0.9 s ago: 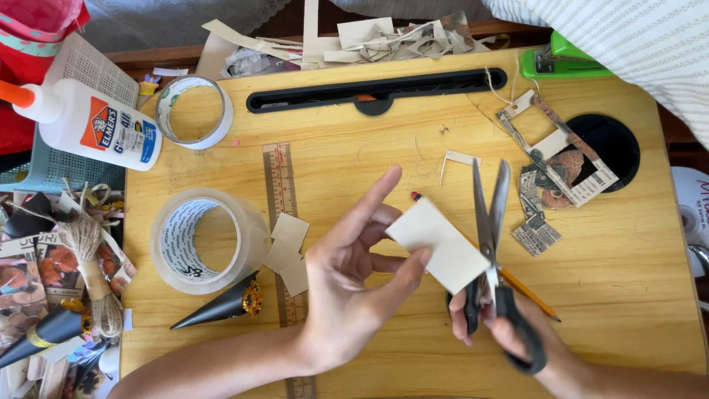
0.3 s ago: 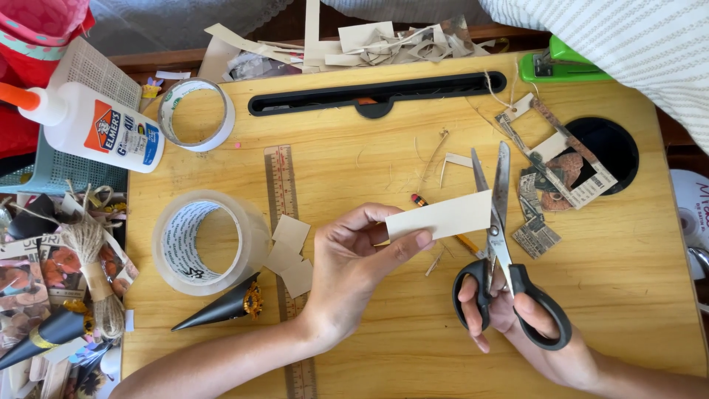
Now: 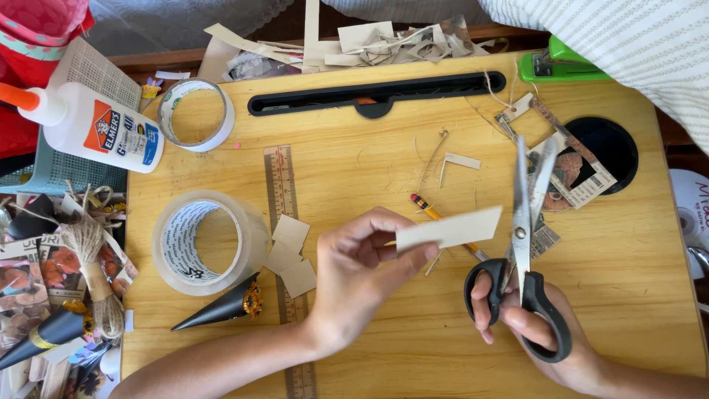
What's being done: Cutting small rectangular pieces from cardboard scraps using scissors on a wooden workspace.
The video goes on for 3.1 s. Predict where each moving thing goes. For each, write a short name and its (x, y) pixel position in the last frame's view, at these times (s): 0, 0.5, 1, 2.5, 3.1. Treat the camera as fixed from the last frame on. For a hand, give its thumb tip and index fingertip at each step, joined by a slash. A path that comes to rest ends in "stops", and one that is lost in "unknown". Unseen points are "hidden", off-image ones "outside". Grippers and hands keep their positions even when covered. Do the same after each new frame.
black-handled scissors: (520, 246) (521, 268) (539, 253) (478, 324) (478, 326)
cream rectangular cardboard piece: (449, 231) (460, 292) (479, 268) (446, 246) (443, 248)
left hand: (433, 256)/(419, 240) (472, 330)/(463, 326) (429, 276)/(457, 259) (436, 282)/(426, 246) (436, 280)/(419, 247)
right hand: (513, 311)/(476, 295) (494, 330)/(510, 338) (492, 303)/(493, 307) (469, 377)/(446, 337) (464, 375)/(452, 345)

